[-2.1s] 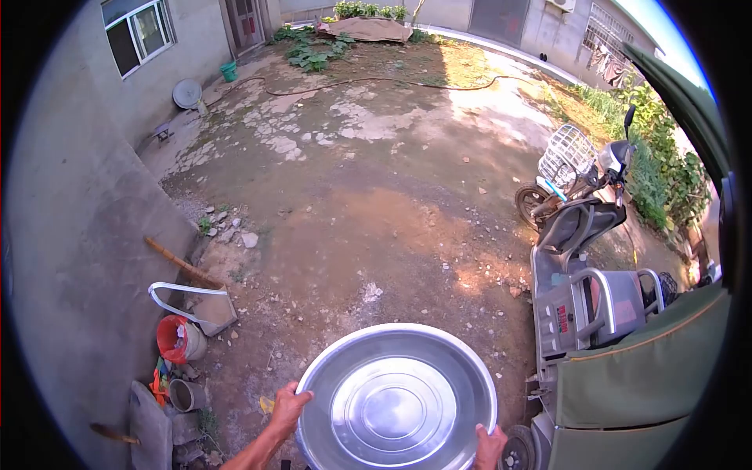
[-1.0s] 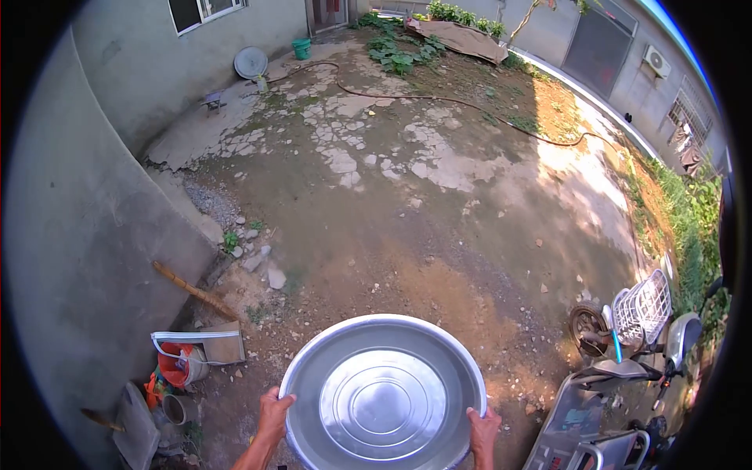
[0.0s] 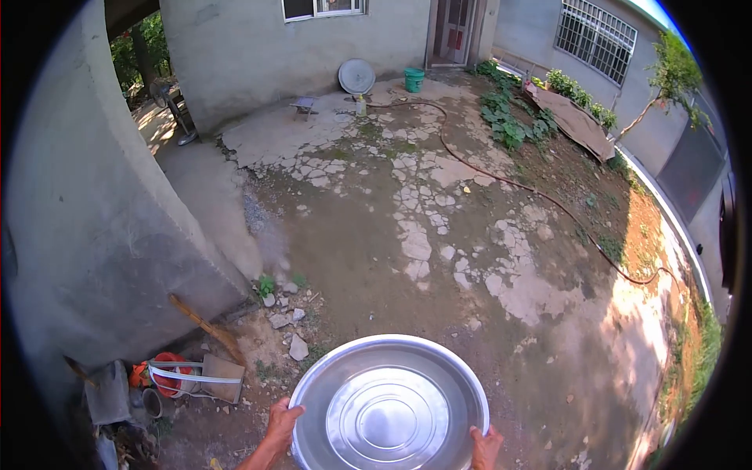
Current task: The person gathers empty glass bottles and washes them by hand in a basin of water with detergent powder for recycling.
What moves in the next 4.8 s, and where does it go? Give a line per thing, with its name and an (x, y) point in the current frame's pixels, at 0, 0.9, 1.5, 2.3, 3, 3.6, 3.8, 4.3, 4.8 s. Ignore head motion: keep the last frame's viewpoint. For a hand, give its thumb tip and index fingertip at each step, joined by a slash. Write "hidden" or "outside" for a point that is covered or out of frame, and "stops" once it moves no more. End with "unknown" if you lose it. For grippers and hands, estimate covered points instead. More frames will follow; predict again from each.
large metal basin: (389, 414) (363, 270) (328, 209) (271, 172) (234, 158) (205, 152) (193, 154) (162, 157) (149, 160)
left hand: (303, 410)/(304, 405) (296, 286)/(296, 284) (277, 239)/(276, 238) (239, 202)/(237, 201) (208, 184)/(207, 184) (186, 177)/(185, 178) (173, 176)/(173, 177) (143, 174)/(142, 175) (134, 178)/(133, 179)
right hand: (474, 429)/(483, 428) (440, 259)/(450, 265) (384, 187)/(393, 193) (310, 147)/(313, 149) (265, 133)/(267, 136) (228, 128)/(232, 130) (218, 129)/(223, 130) (186, 136)/(193, 137) (169, 138)/(173, 137)

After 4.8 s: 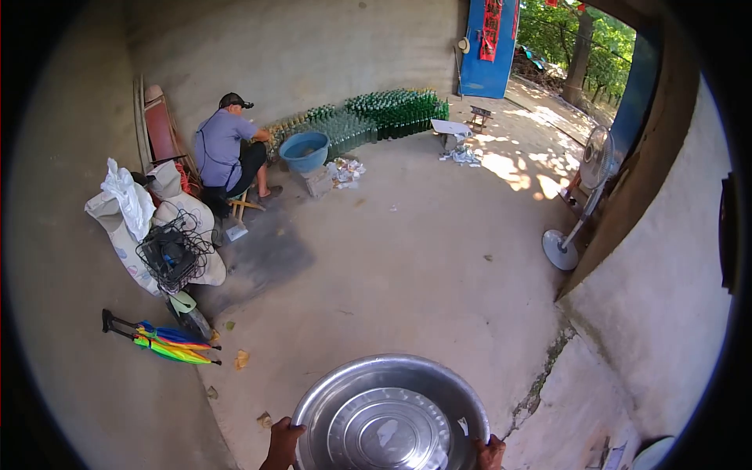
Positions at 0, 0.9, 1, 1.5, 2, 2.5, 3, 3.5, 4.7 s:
large metal basin: (390, 425) (436, 270) (440, 258) (450, 198) (458, 167) (463, 143) (469, 127) (471, 115) (481, 104)
left hand: (303, 427)/(301, 428) (362, 285)/(360, 287) (370, 270)/(367, 272) (397, 199)/(395, 203) (414, 170)/(412, 173) (426, 138)/(425, 139) (436, 126)/(435, 127) (444, 112)/(443, 115) (460, 97)/(459, 98)
right hand: (478, 441)/(484, 445) (506, 275)/(509, 287) (508, 261)/(511, 274) (505, 207)/(508, 217) (503, 170)/(506, 178) (501, 151)/(503, 157) (502, 131)/(503, 136) (502, 119)/(504, 122) (506, 112)/(507, 114)

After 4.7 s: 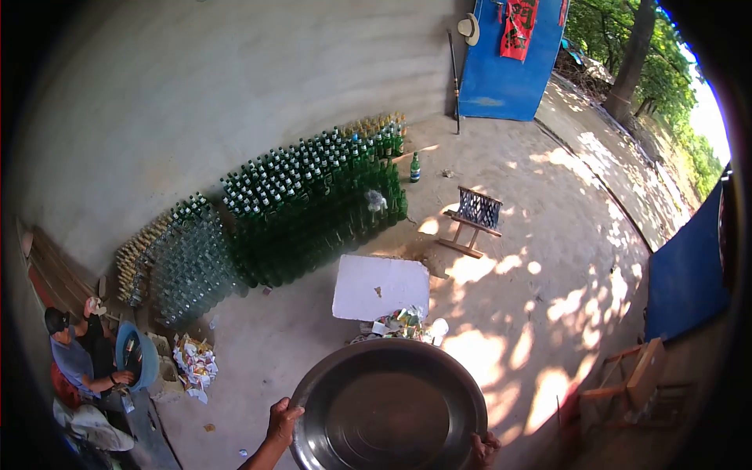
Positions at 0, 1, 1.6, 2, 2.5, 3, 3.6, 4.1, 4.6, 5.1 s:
large metal basin: (389, 415) (430, 327) (411, 301) (396, 298) (384, 285) (377, 279) (380, 284) stops
left hand: (302, 411)/(299, 410) (358, 351)/(352, 355) (356, 331)/(353, 336) (349, 323)/(347, 328) (343, 311)/(342, 316) (337, 306)/(339, 311) (337, 308)/(338, 318) (364, 348)/(363, 354) (359, 372)/(360, 377) (349, 399)/(351, 405)
right hand: (475, 435)/(474, 440) (500, 323)/(504, 322) (472, 276)/(471, 276) (445, 268)/(450, 273) (424, 255)/(432, 262) (414, 249)/(422, 258) (418, 255)/(427, 262) (443, 296)/(448, 298) (469, 338)/(468, 339) (473, 345)/(473, 347)

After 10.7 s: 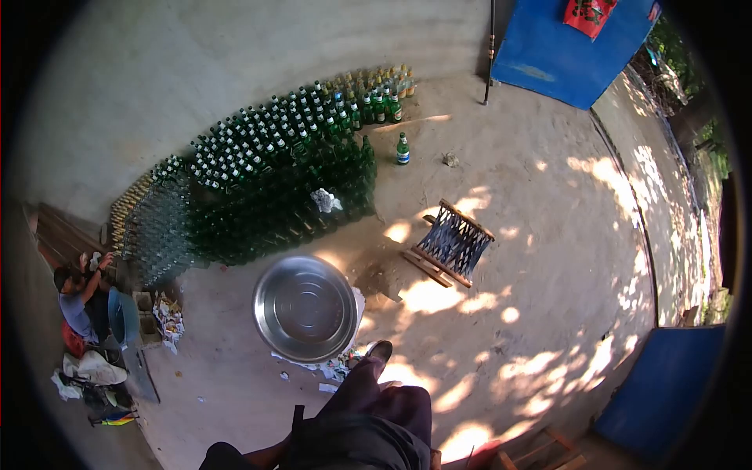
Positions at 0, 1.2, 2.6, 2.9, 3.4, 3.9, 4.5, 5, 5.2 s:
left hand: (290, 462)/(286, 454) (328, 374)/(321, 369) (311, 260)/(315, 265) (308, 243)/(312, 246) (321, 222)/(324, 225) (352, 172)/(356, 175) (346, 188)/(350, 190) (350, 171)/(356, 172) (345, 169)/(353, 170)
right hand: (424, 447)/(424, 450) (457, 314)/(456, 318) (427, 188)/(430, 194) (401, 173)/(405, 177) (392, 145)/(393, 149) (396, 118)/(398, 123) (347, 133)/(348, 133) (297, 130)/(298, 124) (298, 132)/(300, 127)

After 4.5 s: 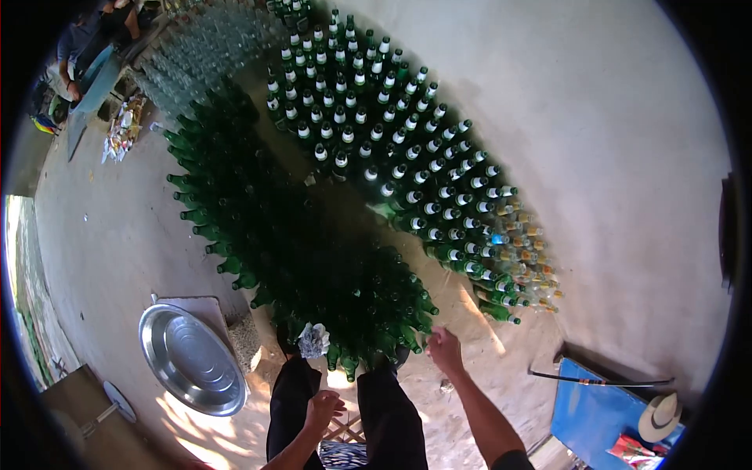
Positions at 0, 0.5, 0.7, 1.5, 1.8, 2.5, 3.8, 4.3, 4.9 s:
green glass bottle: (404, 222) (404, 222) (404, 224) (413, 246) (426, 268) (471, 332) (220, 385) (207, 377) (212, 373)
left hand: (336, 396)/(339, 396) (368, 378)/(371, 380) (367, 373)/(372, 378) (360, 364)/(367, 370) (361, 364)/(367, 369) (373, 384)/(371, 383) (221, 389)/(217, 382) (198, 371)/(203, 370) (200, 364)/(208, 370)
right hand: (431, 337)/(434, 329) (418, 229)/(431, 217) (416, 227)/(427, 219) (422, 246)/(427, 251) (438, 273)/(444, 273) (489, 357)/(494, 354) (353, 416)/(352, 405) (362, 405)/(365, 400) (373, 396)/(376, 394)

